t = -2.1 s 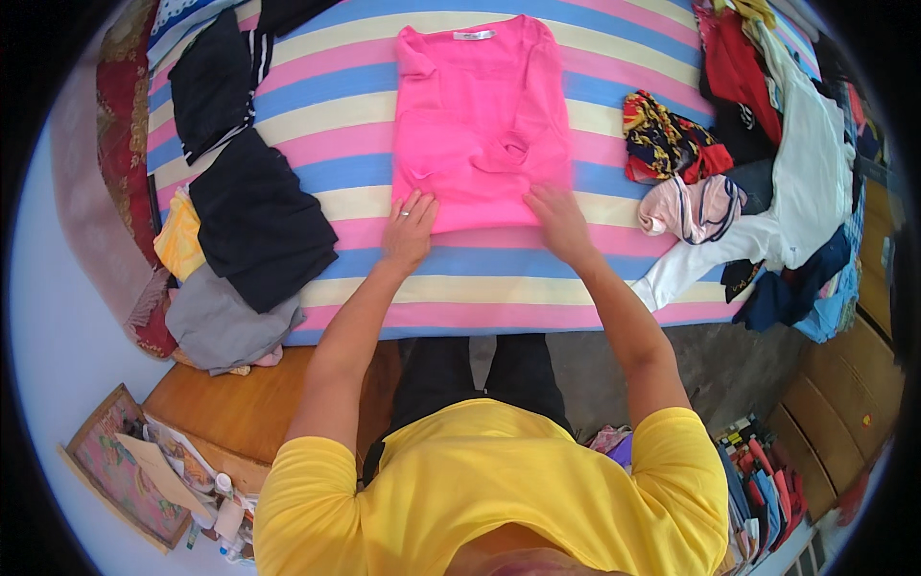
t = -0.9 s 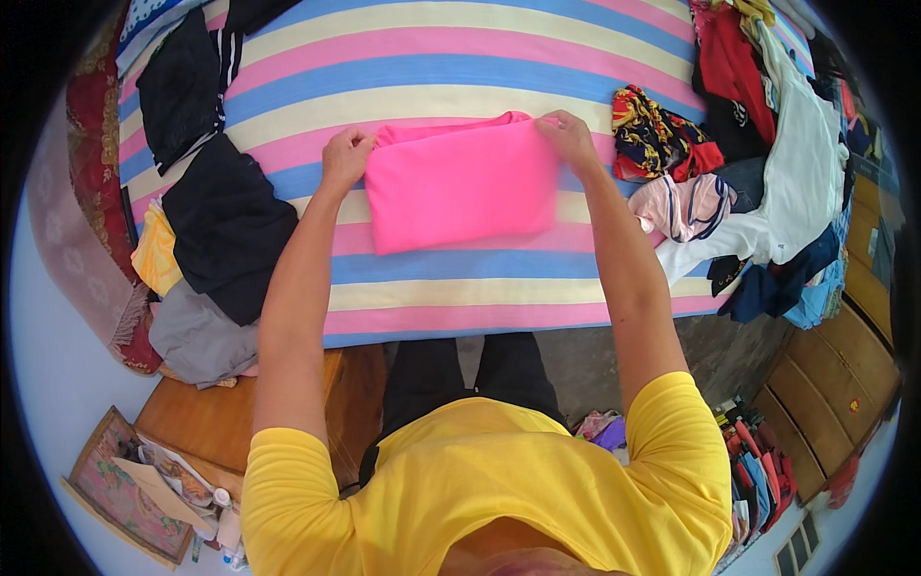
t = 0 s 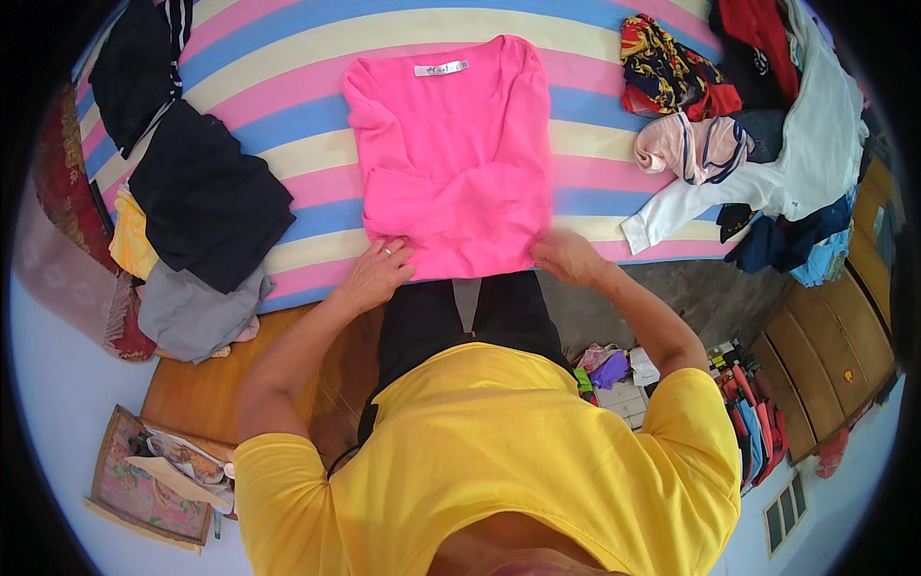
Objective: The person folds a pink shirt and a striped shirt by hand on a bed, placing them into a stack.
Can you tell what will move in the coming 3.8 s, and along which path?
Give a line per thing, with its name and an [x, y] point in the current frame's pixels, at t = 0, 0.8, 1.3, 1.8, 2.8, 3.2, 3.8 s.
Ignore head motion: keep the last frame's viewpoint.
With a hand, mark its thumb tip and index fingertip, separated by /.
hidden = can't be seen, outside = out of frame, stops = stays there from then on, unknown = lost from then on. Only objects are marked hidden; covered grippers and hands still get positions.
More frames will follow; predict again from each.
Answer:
pink shirt: [452, 161] [453, 102] [451, 99] [455, 124] [328, 66] [110, 81] [131, 67]
left hand: [398, 276]/[404, 269] [362, 93]/[368, 86] [381, 124]/[387, 119] [385, 156]/[369, 144] [310, 133]/[317, 103] [125, 128]/[130, 105] [159, 122]/[167, 94]
right hand: [541, 261]/[540, 253] [547, 71]/[539, 71] [533, 101]/[528, 94] [544, 114]/[554, 114] outside unknown

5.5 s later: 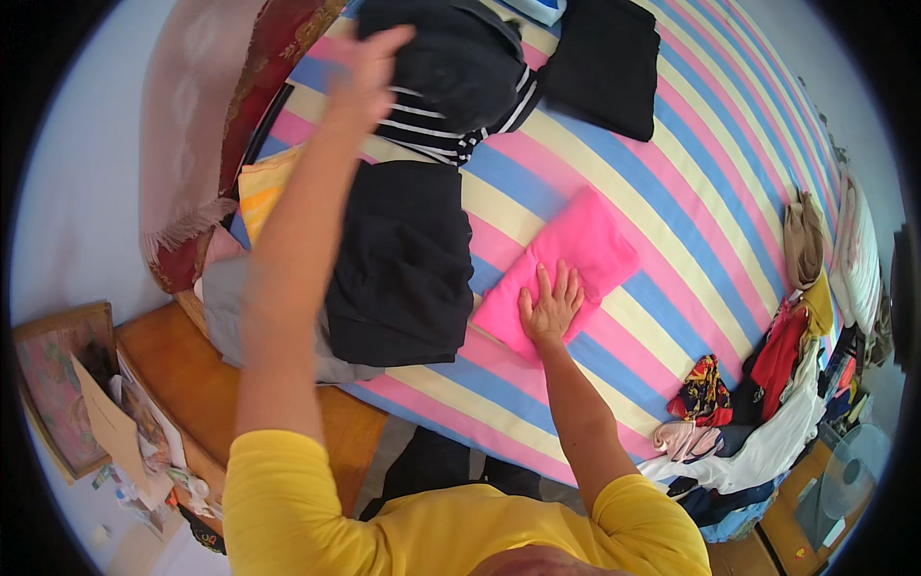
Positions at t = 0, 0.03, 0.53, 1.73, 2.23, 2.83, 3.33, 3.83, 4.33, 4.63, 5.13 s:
pink shirt: [561, 269] [561, 269] [561, 269] [551, 183] [423, 82] [425, 86] [421, 88] [533, 169] [611, 385] [612, 387] [608, 404]
black and white striped shirt: [439, 132] [439, 132] [439, 132] [439, 132] [439, 132] [439, 132] [483, 62] [556, 237] [589, 359] [622, 400] [622, 400]
black garment with patterned trim: [446, 60] [403, 62] [291, 244] [282, 249] stops
left hand: [369, 44]/[366, 30] [331, 50]/[337, 32] [259, 259]/[235, 238] [423, 253]/[412, 228] [432, 254]/[423, 230] [425, 256]/[415, 232] [421, 257]/[413, 232] [427, 255]/[420, 231] [405, 239]/[402, 218] [537, 404]/[531, 381] [562, 426]/[560, 410]
right hand: [523, 290]/[539, 267] [526, 291]/[541, 267] [522, 290]/[539, 266] [568, 185]/[559, 170] [465, 76]/[474, 69] [472, 93]/[516, 90] [477, 68]/[515, 79] [577, 183]/[563, 172] [628, 411]/[651, 403] [632, 351]/[661, 324] [647, 387]/[644, 369]

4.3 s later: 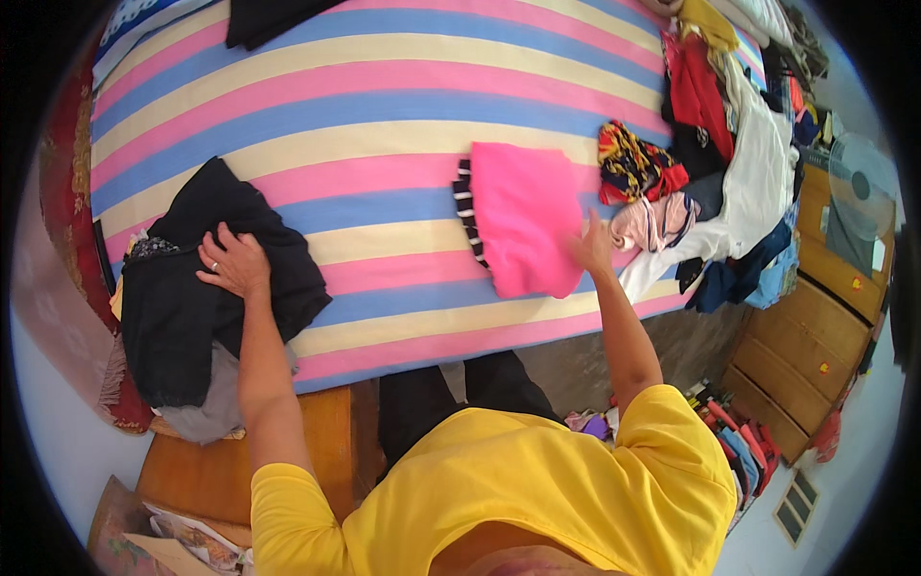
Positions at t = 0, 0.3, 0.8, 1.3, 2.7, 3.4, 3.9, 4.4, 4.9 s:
pink shirt: [527, 219] [521, 220] [531, 239] [512, 252] [407, 274] [410, 269] [414, 269] [450, 236] [452, 208]
black and white striped shirt: [466, 209] [500, 227] [500, 227] [500, 227] [500, 227] [517, 236] [606, 120] stops
left hand: [238, 234]/[221, 222] [462, 284]/[440, 267] [508, 289]/[496, 275] [431, 310]/[440, 288] [342, 297]/[334, 299] [358, 270]/[347, 257] [354, 245]/[355, 241] [386, 195]/[385, 179] [421, 248]/[391, 231]
right hand: [568, 234]/[588, 212] [517, 172]/[528, 127] [553, 197]/[538, 181] [590, 178]/[579, 171] [457, 236]/[459, 226] [515, 216]/[527, 185] [492, 204]/[499, 180] [533, 204]/[531, 196] [507, 221]/[513, 197]

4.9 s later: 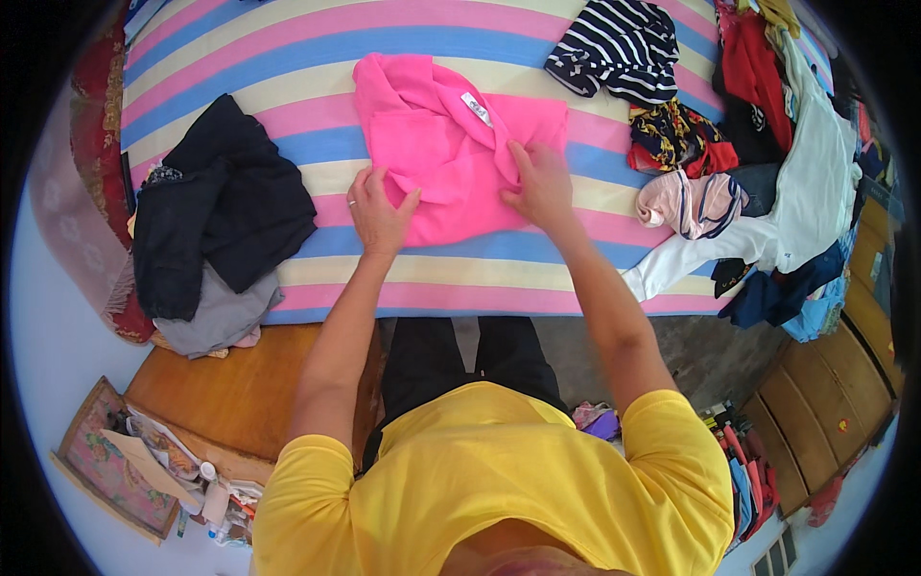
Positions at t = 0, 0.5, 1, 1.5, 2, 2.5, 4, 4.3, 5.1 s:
pink shirt: [453, 151] [466, 135] [463, 126] [467, 194] stops
left hand: [415, 190]/[385, 169] [400, 68]/[383, 58] [407, 186]/[403, 183] [413, 280]/[389, 267] [424, 251]/[421, 210] [431, 253]/[433, 209] [423, 245]/[419, 233] [417, 182]/[415, 180] [423, 265]/[422, 252]
right hand: [512, 171]/[520, 143] outside [536, 186]/[555, 180] [558, 272]/[571, 255] [529, 233]/[532, 201] [541, 257]/[532, 243] [561, 251]/[571, 233] [551, 232]/[557, 216] [536, 257]/[535, 240]

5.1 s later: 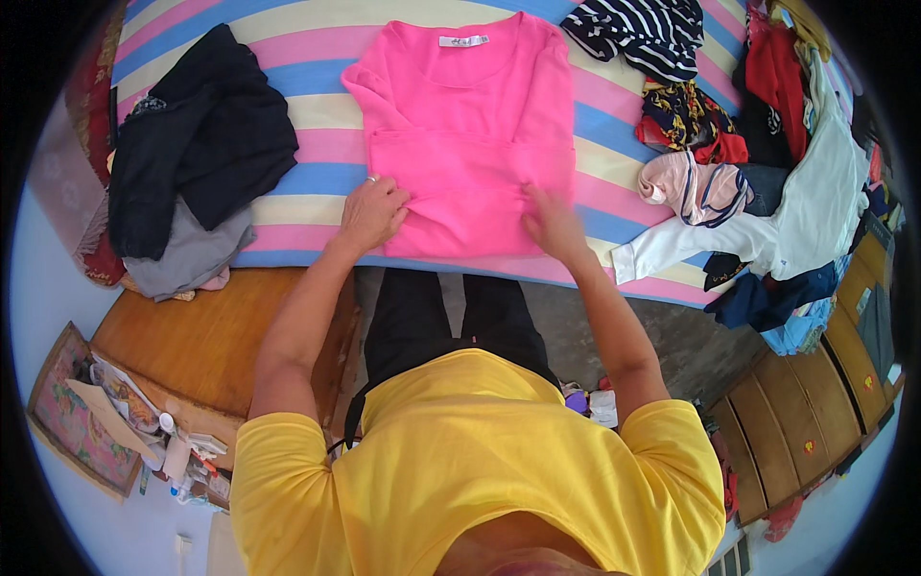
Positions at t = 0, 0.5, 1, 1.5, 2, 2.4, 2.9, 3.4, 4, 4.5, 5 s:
pink shirt: [465, 141] [466, 138] [464, 105] [462, 64] [464, 62] [408, 116] [417, 110] [417, 110] [385, 127] [351, 18] outside
black and white striped shirt: [639, 35] [639, 35] [639, 35] [639, 35] [639, 35] [639, 35] [656, 18] [507, 173] [498, 172] stops
left hand: [406, 210]/[407, 196] [378, 222]/[401, 206] [385, 167]/[390, 154] [370, 90]/[372, 88] [407, 58]/[391, 56] [319, 138]/[303, 130] [417, 165]/[395, 127] [381, 124]/[337, 97] [337, 132]/[325, 118] [260, 16]/[274, 5] [435, 170]/[437, 171]
right hand: [527, 216]/[528, 198] [573, 222]/[559, 203] [559, 173]/[544, 158] [558, 72]/[556, 67] [510, 67]/[536, 67] [472, 116]/[487, 103] [609, 22]/[621, 12] [554, 188]/[565, 163] [448, 109]/[462, 93] outside [523, 144]/[541, 113]

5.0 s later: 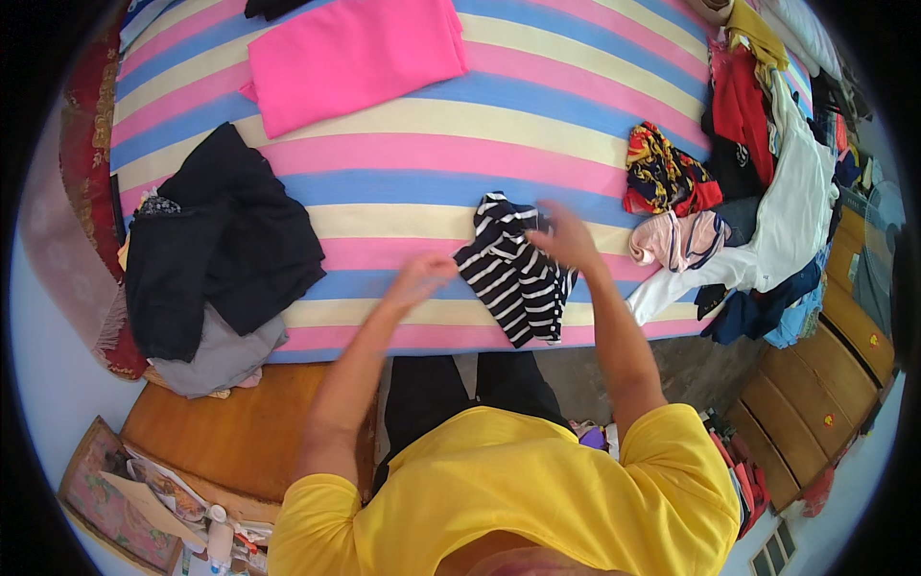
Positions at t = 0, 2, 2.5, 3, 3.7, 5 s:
black and white striped shirt: [518, 266] [512, 234] [505, 256] [521, 284] [521, 284] [642, 362]
left hand: [457, 268]/[456, 267] [412, 324]/[381, 298] [500, 346]/[508, 325] [633, 554]/[633, 543] [495, 305]/[485, 261] unknown
right hand: [529, 234]/[542, 201] [592, 330]/[583, 325] [590, 365]/[597, 347] [572, 392]/[559, 309] [535, 277]/[535, 260] [865, 219]/[866, 201]

